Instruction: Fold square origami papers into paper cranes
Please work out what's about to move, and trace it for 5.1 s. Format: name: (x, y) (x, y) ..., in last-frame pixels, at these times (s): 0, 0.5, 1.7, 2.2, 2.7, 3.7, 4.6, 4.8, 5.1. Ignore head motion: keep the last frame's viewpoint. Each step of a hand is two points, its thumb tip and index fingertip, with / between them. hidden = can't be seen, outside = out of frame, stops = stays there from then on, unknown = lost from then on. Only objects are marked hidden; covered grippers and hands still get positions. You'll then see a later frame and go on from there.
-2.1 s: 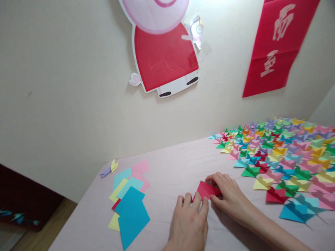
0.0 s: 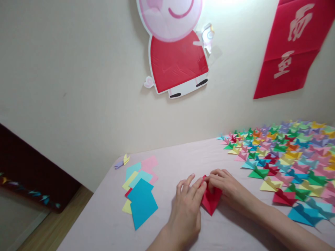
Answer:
red origami paper: (210, 197) (209, 191) (205, 187) (206, 187) (207, 186) (207, 186) (207, 189) (211, 193) (209, 193)
left hand: (194, 210)/(207, 186) (203, 215)/(205, 191) (209, 213)/(209, 191) (207, 213)/(209, 192) (209, 211)/(209, 192) (197, 193)/(202, 188) (202, 212)/(203, 181) (211, 221)/(207, 189) (211, 220)/(206, 190)
right hand: (215, 187)/(212, 195) (218, 195)/(217, 200) (211, 181)/(209, 182) (211, 181)/(208, 182) (211, 188)/(206, 183) (217, 188)/(210, 181) (217, 189)/(212, 191) (220, 191)/(216, 197) (215, 198)/(216, 203)

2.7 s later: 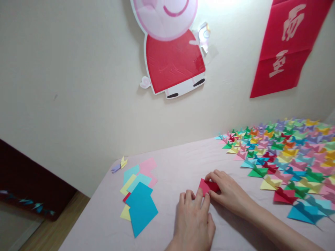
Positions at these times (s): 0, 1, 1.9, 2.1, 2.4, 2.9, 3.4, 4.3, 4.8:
red origami paper: (207, 188) (208, 187) (208, 191) (212, 195) (210, 195) (207, 194) (206, 192) stops
left hand: (211, 213)/(210, 193) (197, 195)/(203, 190) (204, 215)/(203, 183) (213, 223)/(208, 191) (213, 223)/(207, 192) (207, 227)/(203, 195) (227, 245)/(210, 204) (226, 243)/(210, 202) (228, 239)/(211, 201)
right hand: (212, 189)/(207, 185) (218, 189)/(210, 182) (218, 190)/(213, 193) (221, 192)/(217, 199) (216, 200)/(218, 204) (207, 185)/(209, 189) (204, 184)/(206, 188) (204, 184)/(206, 187) (208, 191)/(201, 184)

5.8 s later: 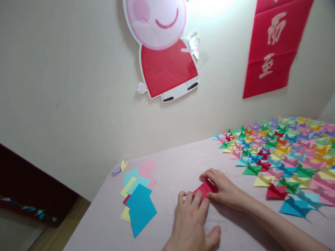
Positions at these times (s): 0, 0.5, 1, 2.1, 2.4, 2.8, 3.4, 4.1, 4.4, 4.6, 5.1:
red origami paper: (205, 190) (203, 192) (206, 199) (205, 194) (206, 191) (205, 191) (206, 190) (205, 190) (206, 189) stops
left hand: (223, 230)/(211, 203) (194, 227)/(195, 214) (207, 225)/(199, 183) (209, 220)/(201, 188) (208, 217)/(206, 188) (221, 228)/(211, 194) (222, 227)/(211, 193) (228, 234)/(211, 195) (228, 230)/(212, 195) (228, 231)/(211, 195) (223, 231)/(206, 199)
right hand: (212, 193)/(202, 180) (217, 192)/(203, 183) (213, 190)/(206, 194) (213, 199)/(213, 204) (212, 186)/(211, 190) (211, 185)/(209, 188) (210, 183)/(209, 187) (211, 182)/(209, 187) (210, 185)/(208, 187) (209, 189)/(207, 188) (218, 195)/(206, 182)

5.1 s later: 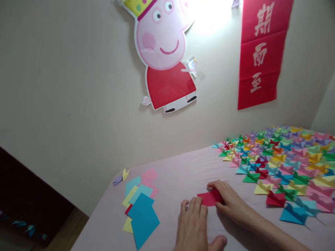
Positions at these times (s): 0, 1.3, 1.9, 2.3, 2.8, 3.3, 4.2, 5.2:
red origami paper: (210, 198) (211, 200) (214, 202) (203, 188) (192, 182) (194, 189) (199, 187) (200, 179)
left hand: (227, 241)/(208, 208) (208, 206)/(209, 195) (204, 210)/(212, 203) (204, 191)/(198, 187) (189, 176)/(184, 172) (195, 180)/(191, 174) (195, 183)/(195, 187) (196, 182)/(197, 187)
right hand: (220, 204)/(208, 190) (216, 200)/(207, 191) (215, 203)/(213, 202) (205, 183)/(207, 188) (200, 182)/(196, 178) (201, 186)/(200, 190) (201, 182)/(201, 186) (205, 182)/(199, 179)

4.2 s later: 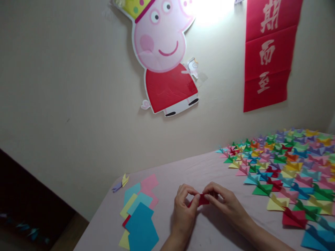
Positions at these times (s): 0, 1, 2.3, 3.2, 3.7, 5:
red origami paper: (202, 200) (203, 190) (204, 200) (200, 196) (205, 207) (206, 209)
left hand: (198, 195)/(198, 200) (199, 194)/(201, 200) (200, 194)/(200, 199) (202, 196)/(203, 200) (203, 206)/(200, 196) (202, 226)/(206, 211)
right hand: (205, 195)/(205, 199) (209, 195)/(203, 191) (204, 195)/(208, 199) (203, 193)/(205, 199) (204, 197)/(206, 203) (209, 210)/(207, 216)

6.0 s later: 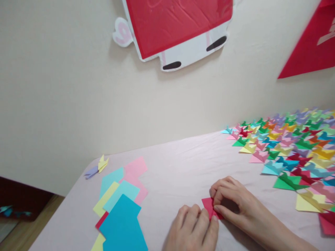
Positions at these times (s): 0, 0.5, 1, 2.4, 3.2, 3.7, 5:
red origami paper: (211, 208) (211, 208) (212, 208) (212, 208) (214, 209) (210, 214) (205, 217)
left hand: (209, 226)/(214, 217) (212, 227)/(213, 218) (212, 227)/(213, 216) (214, 232)/(214, 215) (209, 222)/(208, 222) unknown
right hand: (213, 204)/(219, 211) (215, 202)/(219, 210) (219, 202)/(217, 203) (217, 199)/(218, 209) (230, 201)/(219, 197) (216, 209)/(213, 216) (212, 216)/(211, 224)

